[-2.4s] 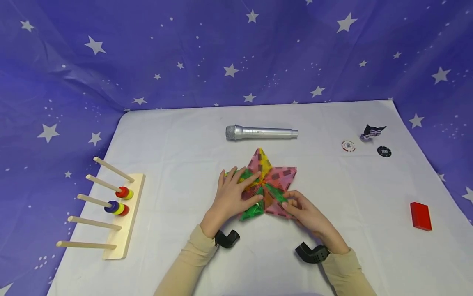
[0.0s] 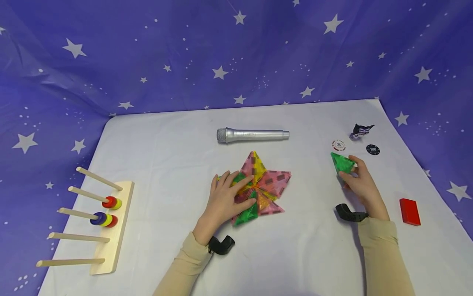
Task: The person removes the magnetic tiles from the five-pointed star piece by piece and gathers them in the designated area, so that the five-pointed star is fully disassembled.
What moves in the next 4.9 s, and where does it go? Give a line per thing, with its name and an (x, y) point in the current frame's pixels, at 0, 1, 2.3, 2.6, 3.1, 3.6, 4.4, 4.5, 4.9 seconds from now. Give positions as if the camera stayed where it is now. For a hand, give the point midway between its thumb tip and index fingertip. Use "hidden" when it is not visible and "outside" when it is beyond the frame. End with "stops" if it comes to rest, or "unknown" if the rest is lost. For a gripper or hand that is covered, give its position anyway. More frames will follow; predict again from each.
pink triangular magnetic tile: (269, 206) (268, 205) (267, 204) (266, 207) (303, 170) (314, 167) stops
right hand: (346, 163) (283, 205) (269, 211) (271, 213) (305, 179) (323, 170) (302, 175) (286, 184) (257, 200)

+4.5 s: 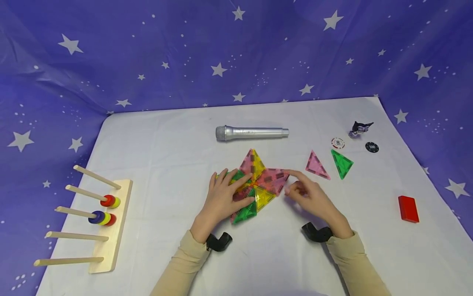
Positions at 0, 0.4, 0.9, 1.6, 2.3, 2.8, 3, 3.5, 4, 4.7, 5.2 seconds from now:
small yellow triangular magnetic tile: (263, 197) (261, 197) (262, 198) (265, 202) (292, 159) (283, 155) stops
left hand: (251, 187) (251, 190) (251, 189) (250, 189) (249, 192) (244, 191) stops
right hand: (285, 182) (257, 198) (257, 200) (264, 203) (298, 153) (288, 154) (288, 152) (265, 186) (248, 207) stops

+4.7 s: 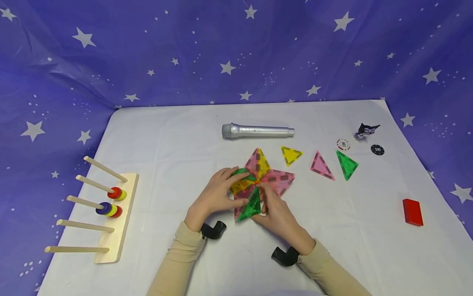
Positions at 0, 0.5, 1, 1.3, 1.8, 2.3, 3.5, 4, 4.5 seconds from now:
green triangular magnetic tile: (253, 206) (253, 205) (271, 205) (316, 191) (358, 193) (362, 194) stops
right hand: (252, 202) (253, 203) (274, 203) (321, 191) (365, 193) (373, 190) (254, 201) (245, 202) (239, 205)

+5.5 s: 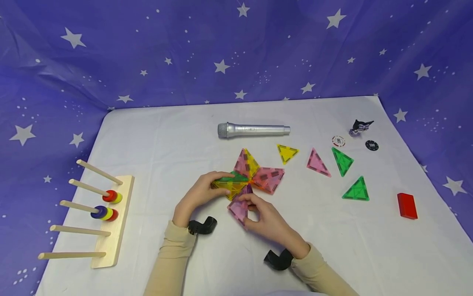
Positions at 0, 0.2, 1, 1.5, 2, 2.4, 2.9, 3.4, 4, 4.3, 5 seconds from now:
pink triangular magnetic tile: (239, 208) (255, 202) (322, 192) (326, 187) stops
purple triangular magnetic tile: (246, 192) (246, 192) (246, 192) (246, 192) (245, 195) (245, 195) (257, 198) (296, 190) (291, 195) stops
right hand: (241, 211) (259, 204) (329, 192) (299, 198) (246, 202) (245, 202) (260, 199) (298, 187) (292, 196) (288, 186) (241, 181)

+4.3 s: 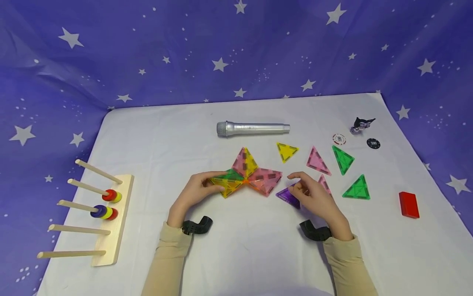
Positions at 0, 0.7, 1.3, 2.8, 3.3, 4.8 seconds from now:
long yellow triangular magnetic tile: (227, 185) (225, 185) (225, 187) (213, 155) stops
left hand: (223, 181) (223, 186) (221, 187) (205, 160) (216, 185) (223, 174)
right hand: (287, 185) (240, 181) stops

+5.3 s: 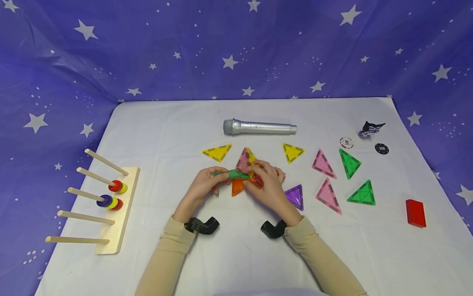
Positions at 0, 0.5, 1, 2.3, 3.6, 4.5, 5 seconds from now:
green triangular magnetic tile: (233, 174) (233, 175) (214, 169) (189, 151) stops
orange triangular magnetic tile: (237, 187) (237, 187) (237, 187) (237, 187) (236, 182) (183, 156) (160, 158)
left hand: (227, 174) (227, 176) (206, 171) (193, 158) (237, 185) (185, 156) (158, 156)

